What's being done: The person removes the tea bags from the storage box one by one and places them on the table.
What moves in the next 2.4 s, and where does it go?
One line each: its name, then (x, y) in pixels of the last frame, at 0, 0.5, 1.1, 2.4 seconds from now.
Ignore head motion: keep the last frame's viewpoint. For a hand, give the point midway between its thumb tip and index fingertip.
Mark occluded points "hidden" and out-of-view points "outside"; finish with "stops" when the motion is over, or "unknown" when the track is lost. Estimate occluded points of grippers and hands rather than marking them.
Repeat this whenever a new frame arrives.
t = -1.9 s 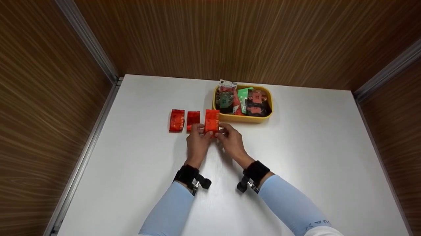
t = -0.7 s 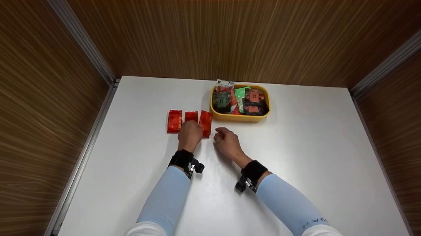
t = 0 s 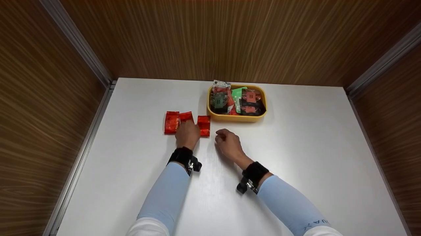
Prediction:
left hand: (199, 128) (197, 124) (203, 127) (233, 107)
right hand: (219, 134) (218, 133) (213, 133) (246, 104)

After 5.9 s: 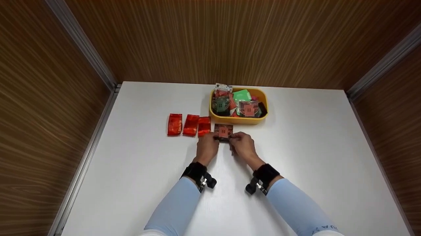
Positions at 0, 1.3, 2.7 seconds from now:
left hand: (222, 135) (224, 128) (239, 111)
right hand: (233, 137) (244, 126) (251, 101)

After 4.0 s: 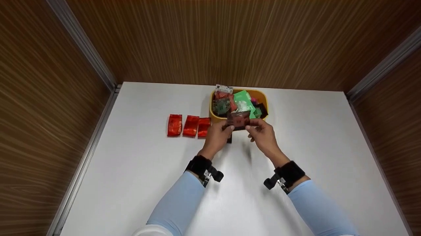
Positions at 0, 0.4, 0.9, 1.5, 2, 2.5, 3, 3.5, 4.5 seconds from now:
black and pink tea sachet: (238, 121) (240, 133) stops
left hand: (237, 126) (237, 136) (242, 141) (240, 144) (244, 147) (243, 149) (242, 146) (236, 124) (230, 114)
right hand: (249, 123) (252, 137) (253, 142) (253, 139) (253, 138) (253, 137) (254, 135) (252, 119) (234, 112)

